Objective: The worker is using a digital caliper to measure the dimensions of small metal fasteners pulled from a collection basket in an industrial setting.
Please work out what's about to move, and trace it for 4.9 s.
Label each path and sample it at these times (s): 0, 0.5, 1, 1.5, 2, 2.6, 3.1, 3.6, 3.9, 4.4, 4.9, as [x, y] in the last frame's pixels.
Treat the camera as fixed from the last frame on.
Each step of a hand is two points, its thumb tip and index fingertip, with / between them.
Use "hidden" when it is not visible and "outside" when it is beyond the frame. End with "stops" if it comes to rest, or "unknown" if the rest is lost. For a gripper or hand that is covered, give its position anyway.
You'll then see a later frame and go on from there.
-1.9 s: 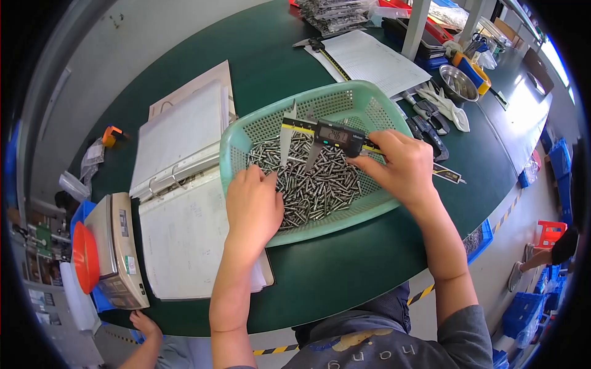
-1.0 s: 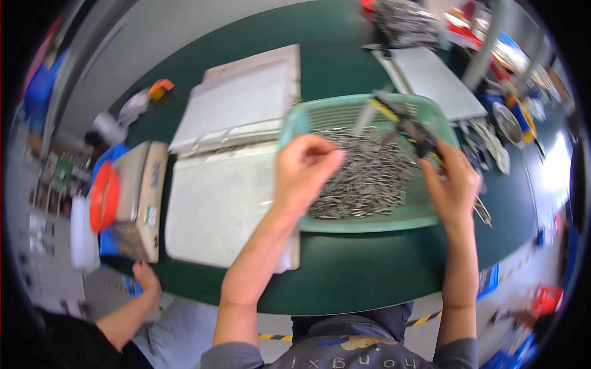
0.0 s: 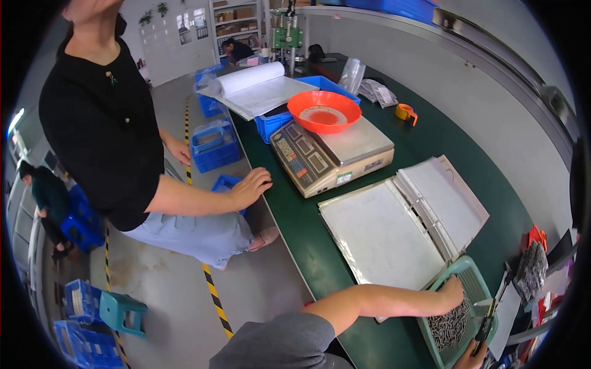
digital caliper with black and yellow scale: [486, 326] [494, 298] [491, 306] [487, 314] [485, 322] hidden hidden hidden hidden hidden hidden
left hand: [451, 299]/[450, 296] [471, 271]/[448, 279] [459, 253]/[448, 251] [437, 202]/[436, 166] [262, 128]/[258, 123] [249, 218]/[248, 219] [245, 235]/[240, 236] [244, 237]/[239, 238] [245, 232]/[239, 232] [280, 210]/[264, 202] [273, 201]/[251, 198]
right hand: [474, 339]/[482, 341] [479, 343]/[482, 348] [474, 348]/[477, 355] [477, 342]/[481, 346] [476, 341]/[480, 345] [482, 335]/[483, 340] [474, 337]/[480, 332] [474, 336]/[482, 331] [479, 339]/[485, 338] [483, 346]/[481, 358] [468, 345]/[475, 348]

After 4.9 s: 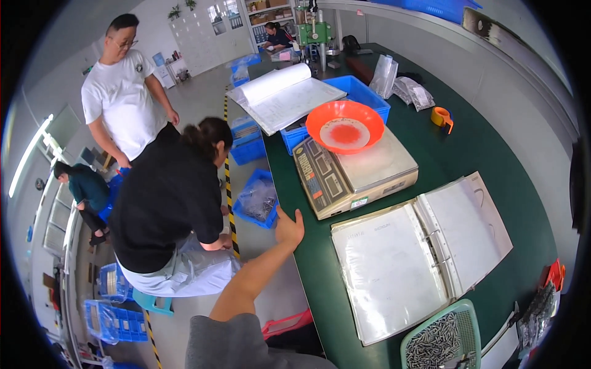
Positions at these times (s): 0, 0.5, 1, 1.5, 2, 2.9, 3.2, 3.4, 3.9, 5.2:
digital caliper with black and yellow scale: hidden [393, 275] [380, 246] [389, 260] [389, 260] [389, 260] [389, 260] [389, 260] [389, 260] hidden
left hand: [296, 211]/[276, 206] [300, 221]/[279, 215] [296, 221]/[279, 213] [341, 221]/[332, 206] [405, 292]/[409, 271] outside unknown
right hand: outside [398, 302]/[410, 302] [382, 268]/[388, 268] [417, 329]/[427, 325] unknown

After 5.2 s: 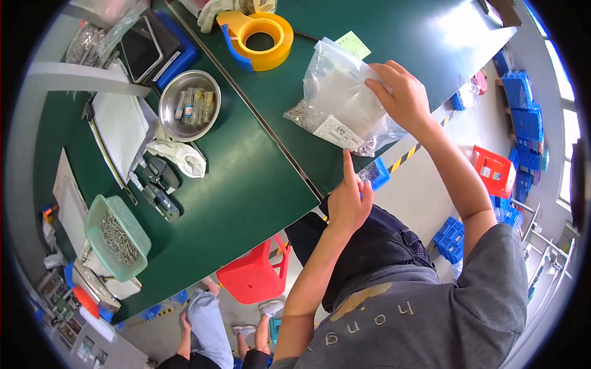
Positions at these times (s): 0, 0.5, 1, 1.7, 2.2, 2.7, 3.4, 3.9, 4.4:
clear bag of metal parts with white label: [344, 103] [341, 122] [326, 159] [323, 163] [314, 154] [336, 146] [349, 100] [361, 89] [407, 43]
clear bag of metal parts with green label: hidden [340, 82] [349, 92] [430, 54] [441, 57] stops
left hand: [369, 185]/[344, 153] [332, 137]/[328, 135] [300, 176]/[292, 162] [300, 179]/[294, 165] [296, 174]/[300, 168] [344, 140]/[339, 127] [297, 160]/[298, 148] [310, 156]/[304, 131] [306, 150]/[308, 138]
right hand: [372, 82]/[371, 70] [363, 111]/[349, 108] [361, 124]/[357, 102] [442, 59]/[440, 57] [405, 86]/[406, 67] [398, 136]/[390, 106] [377, 105]/[362, 108] [387, 97]/[373, 97] [424, 42]/[415, 44]

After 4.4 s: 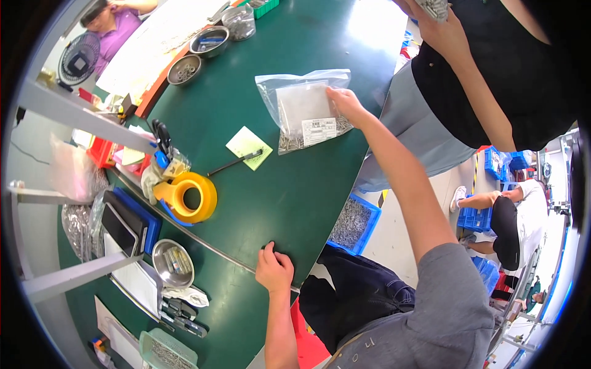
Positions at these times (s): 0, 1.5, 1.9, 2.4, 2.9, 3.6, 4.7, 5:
clear bag of metal parts with white label: [307, 109] [303, 108] [302, 108] [192, 80] [206, 78] [199, 101] stops
red plastic stool: [307, 341] [307, 341] [307, 341] [307, 341] [307, 341] [307, 341] [285, 349] [275, 344]
left hand: [275, 253]/[271, 244] [276, 253]/[272, 248] [284, 250]/[280, 245] [286, 250]/[280, 245] [290, 251]/[286, 247] [288, 231]/[282, 230] [305, 334]/[302, 335] [307, 329]/[308, 327]
right hand: [325, 88]/[320, 95] [322, 152]/[323, 126] [331, 84]/[331, 89] [240, 56]/[237, 62] [238, 77]/[241, 70] [276, 109]/[270, 106] [260, 311]/[226, 321] [272, 323]/[240, 326]

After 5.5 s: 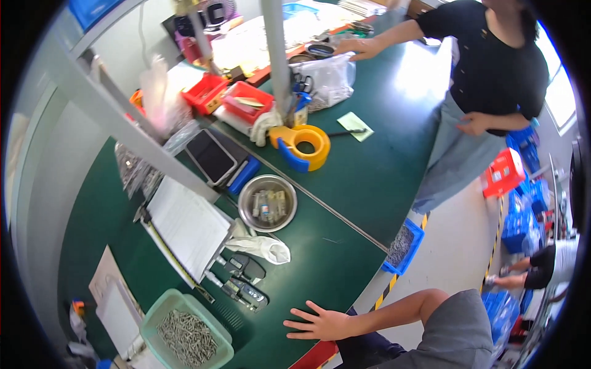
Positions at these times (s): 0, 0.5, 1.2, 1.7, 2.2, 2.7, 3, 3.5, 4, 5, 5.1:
left hand: outside [272, 358]/[274, 351] [251, 347]/[255, 344] [264, 356]/[264, 349] [283, 354]/[280, 351] [268, 348]/[269, 345] [271, 345]/[273, 344] [259, 350]/[263, 348] [251, 346]/[258, 345] [250, 368]/[254, 367] outside
right hand: [316, 335]/[289, 335] [328, 329]/[297, 313] [317, 320]/[303, 310] [336, 286]/[339, 271] [282, 289]/[280, 285] [351, 281]/[353, 287] [359, 314]/[357, 320] [306, 318]/[317, 321] [273, 318]/[287, 318] [265, 302]/[271, 301] [237, 284]/[242, 280]

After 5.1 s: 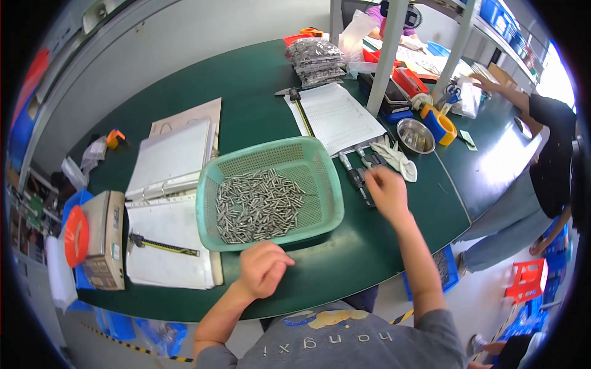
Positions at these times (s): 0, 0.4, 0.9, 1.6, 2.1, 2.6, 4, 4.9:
second black and yellow caliper: [302, 113] [302, 113] [306, 106] [303, 117] [310, 131] stops
small clear plastic vial: hidden hidden hidden hidden [455, 208] [448, 202] [414, 141] [414, 149]
left hand: [284, 263]/[287, 263] [255, 257]/[256, 256] [257, 255]/[258, 253] [231, 251]/[235, 248] [228, 252]/[231, 249] [233, 254]/[235, 251] [401, 222]/[395, 232] [401, 223]/[396, 231]
right hand: [366, 176]/[368, 178] [314, 136]/[326, 132] [319, 125]/[327, 126] [305, 137]/[309, 136] [395, 191]/[395, 187] [443, 207]/[447, 201] [421, 146]/[418, 141] [422, 157]/[419, 152]

